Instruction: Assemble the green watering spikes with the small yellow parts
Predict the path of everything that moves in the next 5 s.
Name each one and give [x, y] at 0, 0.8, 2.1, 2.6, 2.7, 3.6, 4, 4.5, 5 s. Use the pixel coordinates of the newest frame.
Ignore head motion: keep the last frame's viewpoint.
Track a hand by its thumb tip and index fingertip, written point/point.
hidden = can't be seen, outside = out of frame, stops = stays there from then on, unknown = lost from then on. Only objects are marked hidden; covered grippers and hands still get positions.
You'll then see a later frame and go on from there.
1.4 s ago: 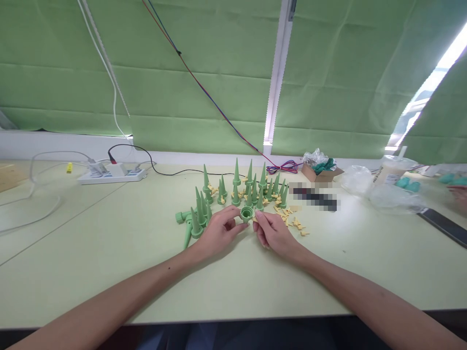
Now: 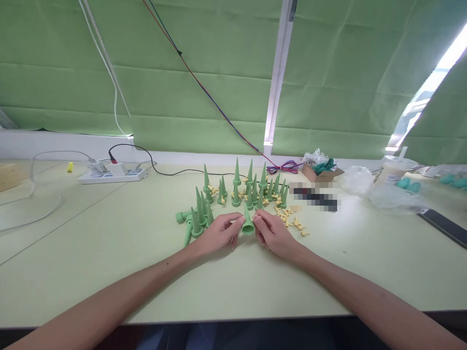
left hand: [246, 219]/[239, 235] [250, 227]/[243, 227] [245, 215]/[244, 236] [248, 222]/[243, 233] [250, 224]/[243, 232] [249, 229]/[251, 221] [250, 226]/[242, 227] [244, 212]/[247, 232] [247, 217]/[243, 232]
right hand: [254, 216]/[261, 231] [253, 216]/[262, 234] [256, 212]/[260, 232] [256, 214]/[262, 233] [256, 213]/[261, 233] [256, 212]/[265, 243] [257, 210]/[262, 235] [255, 212]/[258, 234] [254, 216]/[258, 231]

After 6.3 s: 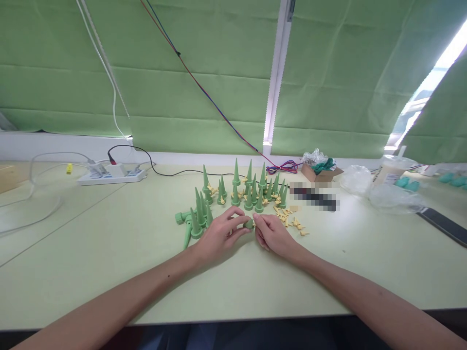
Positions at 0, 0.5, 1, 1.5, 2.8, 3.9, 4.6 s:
left hand: [246, 227]/[251, 226] [247, 218]/[242, 236] [248, 220]/[242, 235] [248, 225]/[237, 232] [248, 218]/[245, 235] [251, 226]/[248, 235] [247, 229]/[255, 224]
right hand: [253, 214]/[262, 240] [256, 211]/[260, 231] [254, 215]/[259, 234] [255, 212]/[261, 239] [258, 208]/[258, 229] [253, 216]/[260, 238] [253, 212]/[263, 237]

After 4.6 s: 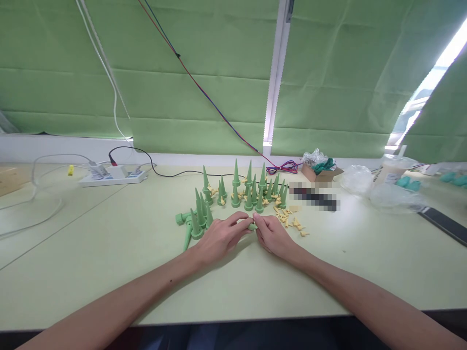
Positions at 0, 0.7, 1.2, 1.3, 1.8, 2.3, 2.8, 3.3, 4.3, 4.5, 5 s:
green watering spike: [251, 227] [247, 221] [247, 221] [247, 222] [245, 224] [246, 226] [247, 221] [247, 222] [246, 219] [246, 220] [240, 231]
small yellow valve body: [255, 224] hidden hidden hidden hidden [252, 226] [252, 224] [249, 231] [248, 229] [250, 227] [245, 234]
left hand: [247, 229]/[255, 224] [246, 220]/[238, 232] [248, 221]/[241, 233] [248, 221]/[241, 234] [250, 223]/[243, 235] [250, 226]/[242, 239] [250, 222]/[245, 233] [250, 224]/[246, 243] [250, 224]/[244, 239] [251, 227]/[245, 238] [239, 225]/[239, 225]
right hand: [253, 213]/[263, 237] [251, 219]/[260, 240] [251, 221]/[260, 239] [251, 221]/[261, 240] [251, 224]/[261, 241] [249, 230]/[263, 241] [248, 227]/[262, 238] [245, 235]/[257, 245] [244, 232]/[255, 242] [244, 229]/[255, 241] [269, 207]/[269, 214]

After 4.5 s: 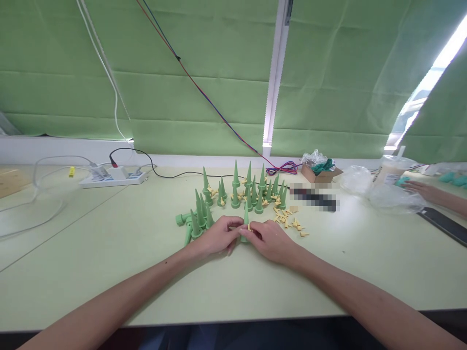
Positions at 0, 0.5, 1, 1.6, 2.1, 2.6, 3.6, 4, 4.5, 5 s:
green watering spike: [246, 221] [240, 231] [239, 234] [238, 229] [238, 234] [240, 234] [239, 235] [239, 235] [240, 234] [240, 224]
left hand: [250, 228]/[245, 239] [238, 226]/[238, 226] [244, 217]/[239, 229] [251, 229]/[241, 230] [246, 220]/[241, 228] [242, 217]/[241, 224] [245, 223]/[245, 233] [244, 224]/[249, 229] [243, 220]/[243, 224] [246, 226]/[246, 234]
right hand: [244, 230]/[255, 241] [268, 208]/[269, 214] [280, 207]/[276, 212] [284, 218]/[280, 217] [285, 218]/[280, 219] [278, 209]/[275, 212] [251, 221]/[248, 222] stops

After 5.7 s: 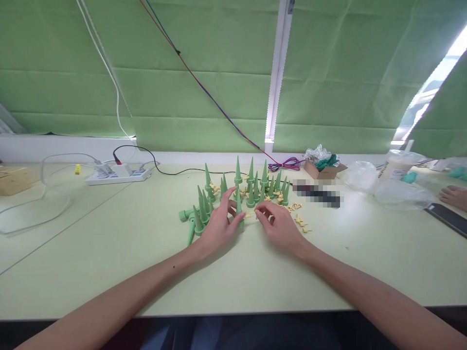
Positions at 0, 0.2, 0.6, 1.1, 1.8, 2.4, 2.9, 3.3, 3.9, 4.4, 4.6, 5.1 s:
small yellow valve body: [247, 216] [248, 216] [248, 218] [250, 220] [249, 222] stops
small yellow valve screw: [256, 211] [258, 212] [254, 216] [253, 216] [251, 217] [251, 218] [251, 220] stops
left hand: [243, 212]/[236, 188] [243, 211]/[237, 191] [244, 211]/[241, 198] [249, 214]/[248, 218] [249, 212]/[247, 219] stops
right hand: [258, 212]/[256, 216] [259, 211]/[257, 217] [256, 215]/[254, 220] [255, 215]/[252, 220] [253, 218]/[251, 220] [253, 216]/[253, 224] [254, 212]/[262, 230] [251, 220]/[252, 223] [252, 218]/[260, 233] [250, 223]/[253, 229] [251, 221]/[257, 234] [249, 226]/[250, 225]

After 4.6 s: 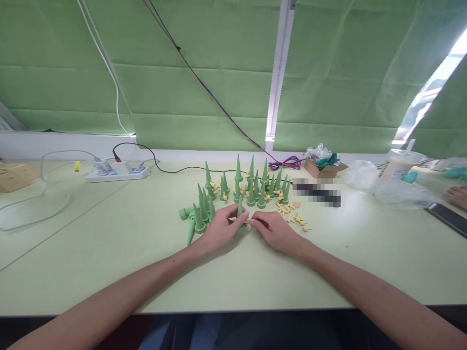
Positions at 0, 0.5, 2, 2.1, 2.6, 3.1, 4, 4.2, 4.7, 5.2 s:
right hand: [251, 220]/[257, 232] [249, 224]/[250, 223] [252, 218]/[258, 232] [250, 221]/[252, 227] [251, 222]/[255, 231] [250, 221]/[254, 228] [251, 221]/[253, 234] [250, 222]/[253, 229] [250, 226]/[255, 231] [251, 224]/[253, 234]

